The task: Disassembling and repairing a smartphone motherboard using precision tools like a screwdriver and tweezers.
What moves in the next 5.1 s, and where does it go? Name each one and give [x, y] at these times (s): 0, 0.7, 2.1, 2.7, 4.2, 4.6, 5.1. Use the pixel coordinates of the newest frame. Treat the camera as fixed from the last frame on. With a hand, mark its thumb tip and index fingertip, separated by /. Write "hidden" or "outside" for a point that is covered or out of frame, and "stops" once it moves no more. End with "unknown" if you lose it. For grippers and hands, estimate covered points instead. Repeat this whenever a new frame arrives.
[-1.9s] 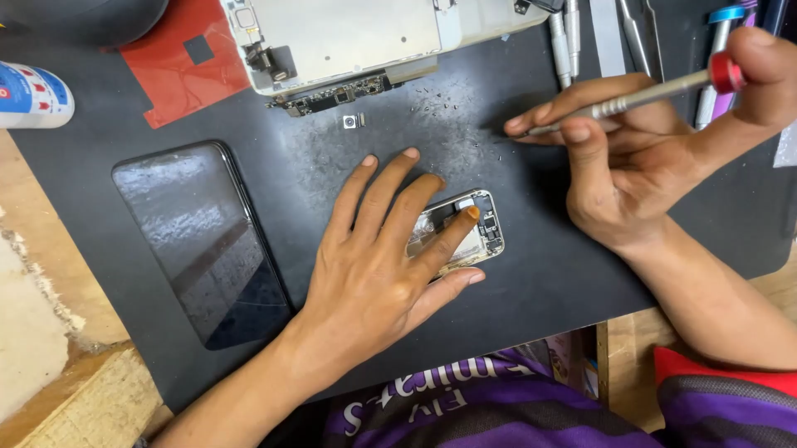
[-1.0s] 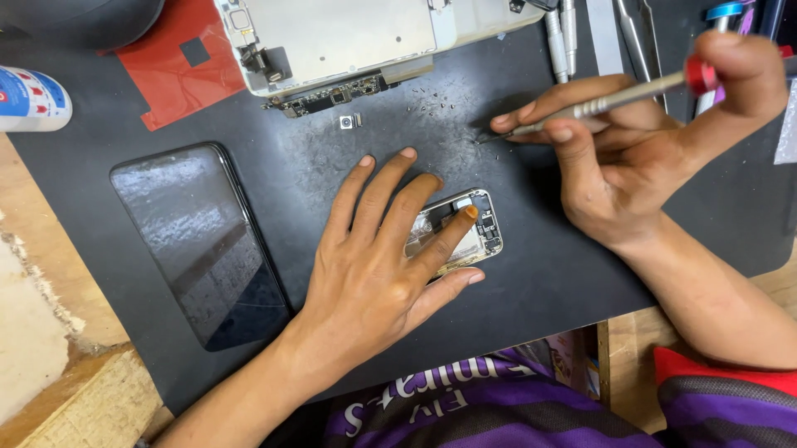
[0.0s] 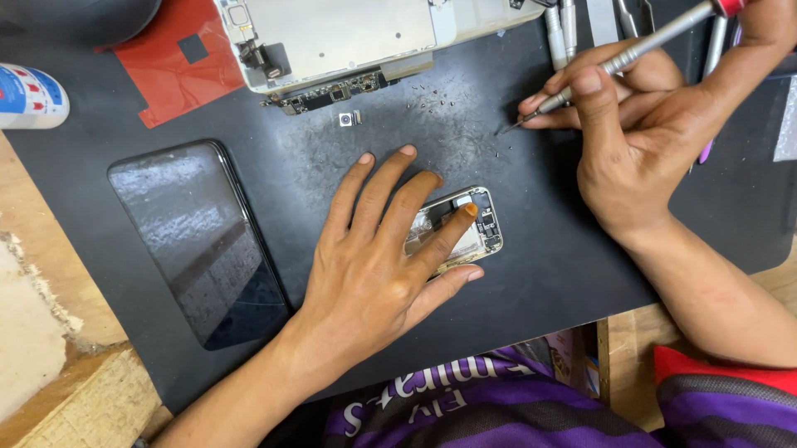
silver precision screwdriver with red cap: [623, 61] [586, 232] [549, 245] [591, 229] [613, 114] [615, 197] [602, 219]
left hand: [488, 264]/[469, 208] [488, 270]/[467, 209] [486, 268]/[461, 210] [483, 265]/[462, 211] [481, 265]/[461, 213] [482, 264]/[461, 211] [487, 282]/[468, 223]
right hand: [590, 80]/[763, 40] [657, 227]/[529, 210] [503, 241]/[547, 220] [666, 218]/[521, 224] [580, 112]/[699, 45] [570, 183]/[718, 208] [546, 229]/[549, 212]

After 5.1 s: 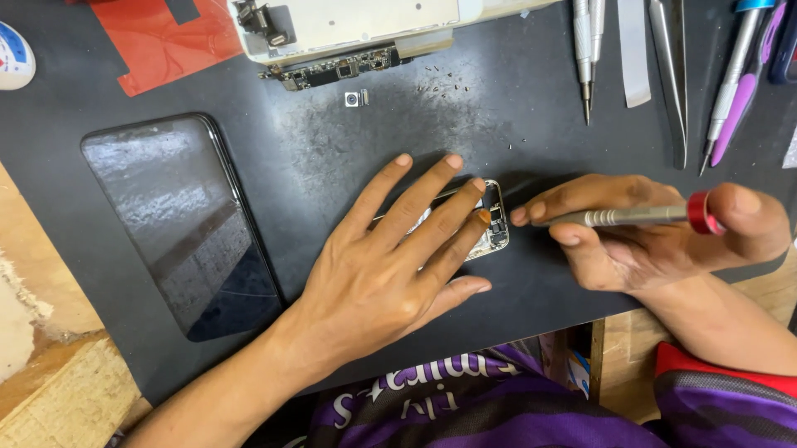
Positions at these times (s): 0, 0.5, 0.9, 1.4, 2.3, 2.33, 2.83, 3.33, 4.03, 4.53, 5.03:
silver precision screwdriver with red cap: [620, 218] [611, 227] [600, 230] [554, 291] [578, 270] [571, 269] [582, 259] [627, 195] [572, 177] [653, 141] [643, 128]
right hand: [560, 226]/[563, 207] [550, 235]/[547, 221] [681, 218]/[540, 216] [594, 342]/[514, 256] [520, 261]/[536, 237] [524, 256]/[533, 234] [530, 259]/[533, 217] [593, 171]/[690, 170] [635, 181]/[517, 148] [597, 137]/outside [594, 125]/[777, 110]

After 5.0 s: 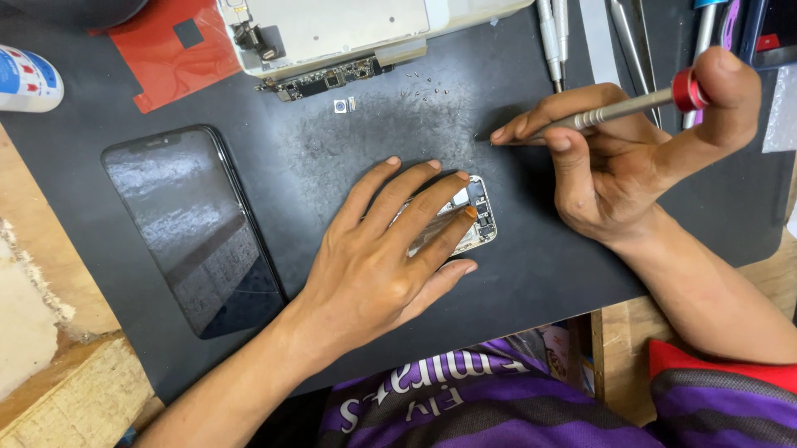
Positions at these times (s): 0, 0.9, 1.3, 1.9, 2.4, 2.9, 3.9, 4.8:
silver precision screwdriver with red cap: [600, 116] [608, 93] [588, 164] [582, 178] [586, 182] [595, 233] [562, 239] [548, 245]
left hand: [477, 253]/[468, 213] [479, 252]/[468, 213] [473, 227]/[461, 198] [469, 220]/[466, 209] [477, 230]/[457, 206] [473, 228]/[470, 214] [473, 231]/[467, 205] [472, 231]/[467, 215]
right hand: [561, 118]/[706, 89] [563, 101]/[729, 49] [534, 173]/[663, 102] [533, 187]/[528, 188] [538, 181]/[543, 175] [643, 238]/[536, 225] [541, 250]/[535, 224] [501, 241]/[513, 212]

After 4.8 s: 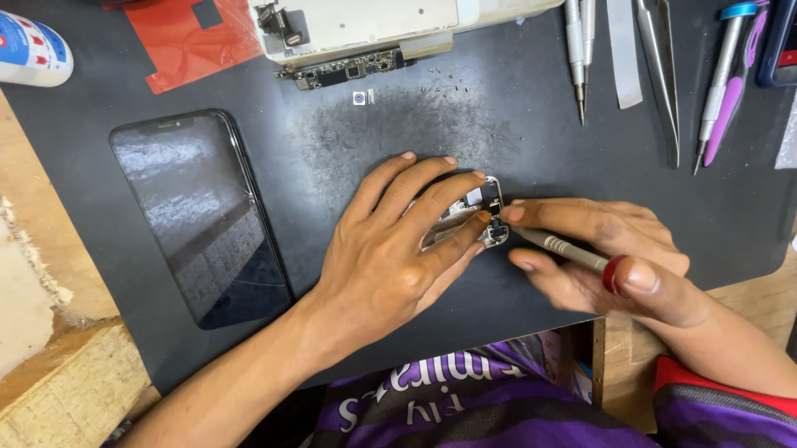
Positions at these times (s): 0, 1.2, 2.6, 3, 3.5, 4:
silver precision screwdriver with red cap: [565, 250] [565, 251] [601, 212] [597, 218] [602, 225] [598, 226]
left hand: [487, 232]/[484, 216] [485, 231]/[482, 218] [487, 258]/[479, 201] [488, 251]/[478, 197] stops
right hand: [516, 244]/[531, 215] [519, 236]/[549, 231] [664, 208]/[548, 211] [664, 215]/[546, 218] [667, 229]/[550, 222] [661, 232]/[543, 223]

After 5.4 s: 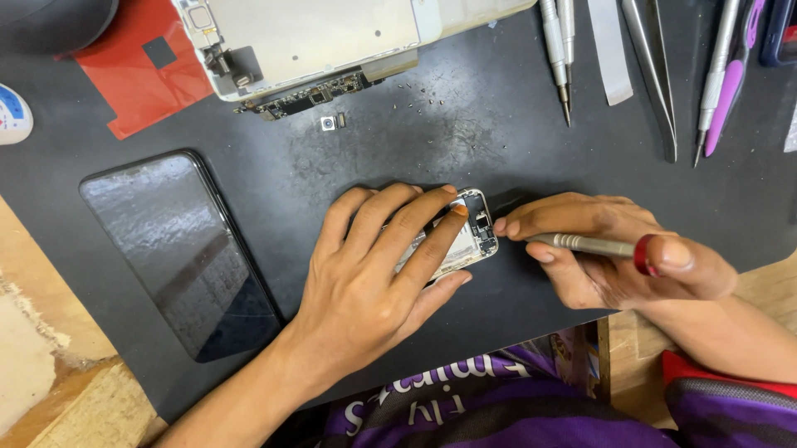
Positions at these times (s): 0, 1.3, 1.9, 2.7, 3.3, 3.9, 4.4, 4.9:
silver precision screwdriver with red cap: [583, 245] [664, 132] [652, 129] [647, 108] [636, 211] [598, 230] [571, 254] [561, 234]
left hand: [474, 261]/[458, 215] [470, 290]/[454, 248] [472, 288]/[448, 235] [469, 275]/[442, 227] [467, 277]/[439, 231] [461, 274]/[436, 228] stops
right hand: [600, 244]/[528, 238] [622, 130]/outside [611, 124]/[777, 69] [600, 97]/[767, 37] [626, 194]/[679, 218] [650, 242]/[539, 234] [536, 250]/[520, 221] [563, 237]/[574, 235]

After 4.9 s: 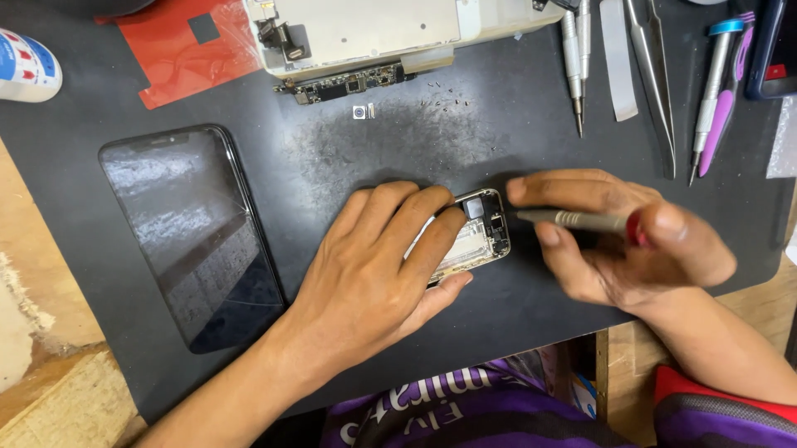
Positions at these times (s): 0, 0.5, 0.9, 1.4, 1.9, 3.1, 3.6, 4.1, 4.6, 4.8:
silver precision screwdriver with red cap: [580, 221] [573, 228] [563, 243] [707, 107] [656, 122] [660, 136] [528, 148] [529, 105] [624, 125] [652, 149]
left hand: [469, 266]/[455, 220] [468, 267]/[454, 220] [470, 268]/[456, 220] [469, 273]/[459, 220] [480, 285]/[483, 239] [440, 317]/[447, 252] [431, 316]/[423, 267] [427, 316]/[414, 263] [394, 339]/[360, 299] [404, 336]/[373, 305]
right hand: [579, 228]/[597, 218] [527, 227]/[642, 223] [521, 237]/[635, 246] [621, 151]/outside [616, 125]/[763, 37] [607, 163]/[638, 132] [509, 178]/[517, 157] [537, 107]/[529, 93] [641, 142]/[631, 125] [654, 154]/[663, 151]

